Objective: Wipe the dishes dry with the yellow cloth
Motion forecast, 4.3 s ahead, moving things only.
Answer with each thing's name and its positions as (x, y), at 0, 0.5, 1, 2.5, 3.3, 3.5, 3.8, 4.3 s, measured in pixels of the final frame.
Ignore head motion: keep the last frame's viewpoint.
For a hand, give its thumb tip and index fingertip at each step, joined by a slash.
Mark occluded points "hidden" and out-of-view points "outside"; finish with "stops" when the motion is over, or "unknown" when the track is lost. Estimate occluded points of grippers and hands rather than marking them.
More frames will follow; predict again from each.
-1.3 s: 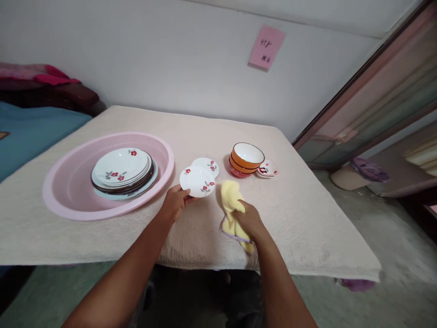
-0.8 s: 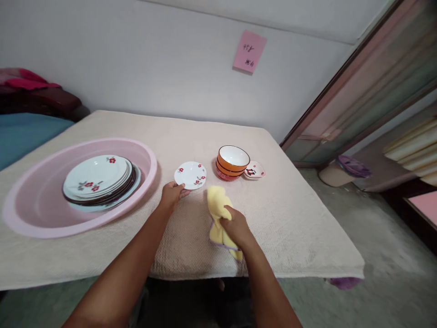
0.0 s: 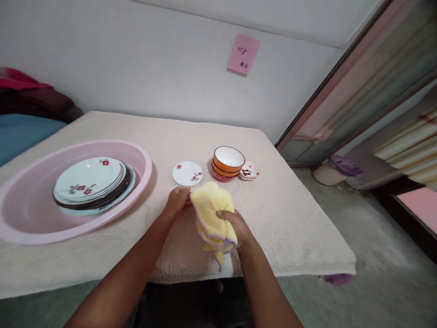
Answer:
yellow cloth with purple trim: (214, 217) (198, 221) (191, 221) (195, 220) (197, 223) stops
stack of orange and red bowls: (227, 163) (227, 163) (227, 163) (227, 163) (229, 162) (228, 164) (226, 178) (224, 186)
left hand: (192, 187)/(193, 191) (198, 207)/(196, 203) (188, 204)/(185, 193) (188, 196)/(180, 183) (227, 166)/(224, 164) (226, 169)/(224, 166) (221, 186)/(222, 180) (218, 195)/(215, 186)
right hand: (217, 214)/(210, 208) (205, 211)/(201, 209) (222, 190)/(220, 192) (245, 170)/(238, 175) (245, 169)/(238, 169) unknown

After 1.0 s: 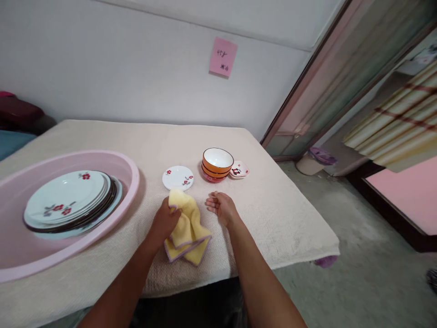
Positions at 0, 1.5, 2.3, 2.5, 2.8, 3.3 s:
stack of orange and red bowls: (217, 164) (217, 164) (219, 164) (218, 165) (217, 179) (216, 188)
left hand: (181, 210)/(178, 199) (180, 203)/(171, 190) (217, 167)/(214, 165) (216, 171)/(215, 168) (213, 189)/(213, 182) (211, 198)/(207, 188)
right hand: (214, 192)/(212, 195) (234, 170)/(229, 175) (234, 169)/(228, 169) unknown

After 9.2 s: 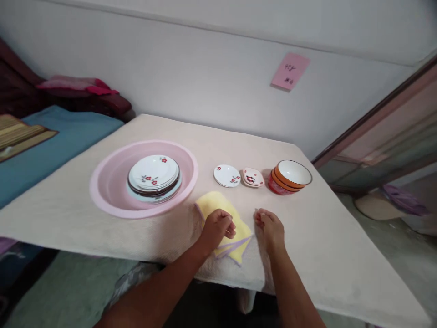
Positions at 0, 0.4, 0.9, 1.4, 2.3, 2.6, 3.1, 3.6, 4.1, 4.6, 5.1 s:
yellow cloth with purple trim: (223, 215) (221, 224) (229, 224) (226, 220) (213, 223) (214, 221) (211, 217) (215, 219) (214, 225) (213, 231) (213, 230)
left hand: (231, 217)/(231, 220) (219, 219)/(218, 226) (213, 212)/(222, 218) (220, 228)/(218, 207) (210, 214)/(207, 207) (211, 213)/(208, 208) (211, 212)/(210, 208) (206, 209)/(200, 194) (210, 212)/(208, 211) (208, 211)/(207, 217) (207, 216)/(208, 211)
right hand: (260, 211)/(260, 209) (225, 220)/(230, 208) (245, 219)/(245, 206) (240, 213)/(224, 212) (231, 216)/(234, 218) (225, 221)/(225, 223) (216, 230)/(217, 226) (230, 226)/(226, 223) (219, 226)/(224, 226) (217, 231)/(222, 233) (220, 229)/(221, 210)

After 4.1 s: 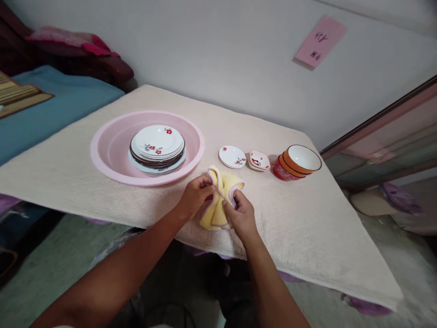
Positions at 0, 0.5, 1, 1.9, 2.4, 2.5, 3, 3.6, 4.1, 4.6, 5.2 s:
yellow cloth with purple trim: (219, 199) (217, 205) (218, 203) (212, 203) (213, 201) (212, 201) (218, 210) (262, 208) (264, 216) (262, 216) (260, 213)
white plate with red flowers: (158, 140) (158, 140) (158, 140) (158, 140) (158, 140) (158, 140) (158, 140) (158, 140) (158, 140) (156, 138) (179, 134)
left hand: (216, 186)/(214, 186) (214, 185)/(211, 192) (212, 190)/(213, 185) (212, 189)/(213, 190) (208, 192)/(213, 185) (206, 189)/(214, 181) (201, 194)/(208, 184) (143, 147)/(134, 152) (150, 145)/(138, 148) (142, 138)/(136, 140) (163, 131)/(162, 128)
right hand: (224, 201)/(228, 202) (221, 205)/(226, 207) (226, 203)/(227, 185) (217, 209)/(215, 191) (234, 193)/(231, 188) (239, 190)/(233, 190) (236, 202)/(218, 203) (276, 205)/(269, 197) (269, 216)/(267, 205) (266, 215)/(265, 207) (265, 212)/(262, 203)

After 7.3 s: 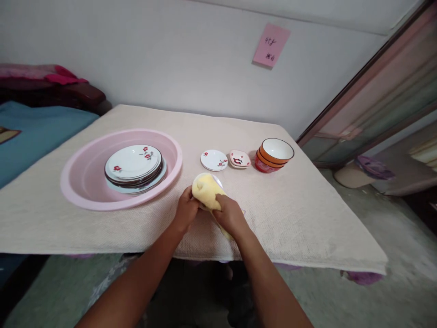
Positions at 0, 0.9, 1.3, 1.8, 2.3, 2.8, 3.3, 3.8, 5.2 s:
yellow cloth with purple trim: (208, 193) (207, 192) (205, 199) (219, 185) (210, 188) (225, 197) (232, 184) (235, 189) (239, 186)
white plate with red flowers: (212, 190) (216, 196) (211, 194) (208, 201) (207, 199) (207, 189) (213, 189) (210, 185) (218, 202)
left hand: (202, 201)/(202, 187) (209, 211)/(210, 194) (204, 203)/(205, 195) (201, 205)/(203, 191) (200, 198)/(207, 193) (194, 190)/(193, 183) (200, 192)/(198, 183) (201, 191)/(201, 194) (210, 201)/(209, 204)
right hand: (216, 209)/(212, 201) (211, 203)/(204, 197) (217, 211)/(213, 208) (220, 199)/(219, 185) (222, 196)/(215, 183) (219, 203)/(216, 189) (227, 195)/(227, 189) (223, 196)/(224, 189) (225, 202)/(223, 190)

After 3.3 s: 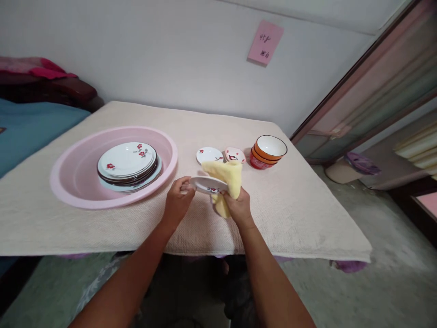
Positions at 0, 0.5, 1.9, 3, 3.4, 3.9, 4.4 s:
yellow cloth with purple trim: (227, 180) (230, 185) (234, 182) (228, 198) (228, 188) (196, 198) (224, 183)
white plate with red flowers: (208, 185) (206, 182) (213, 198) (202, 187) (210, 192) (205, 187) (209, 196)
left hand: (195, 188)/(193, 180) (196, 187)/(197, 191) (206, 197)/(205, 200) (194, 189)/(195, 188) (206, 202)/(206, 192) (203, 204)/(202, 192) (204, 212)/(209, 197)
right hand: (222, 191)/(223, 185) (219, 192)/(220, 185) (220, 198)/(219, 186) (222, 191)/(223, 188) (222, 188)/(222, 183) (205, 210)/(197, 204) (226, 195)/(226, 186)

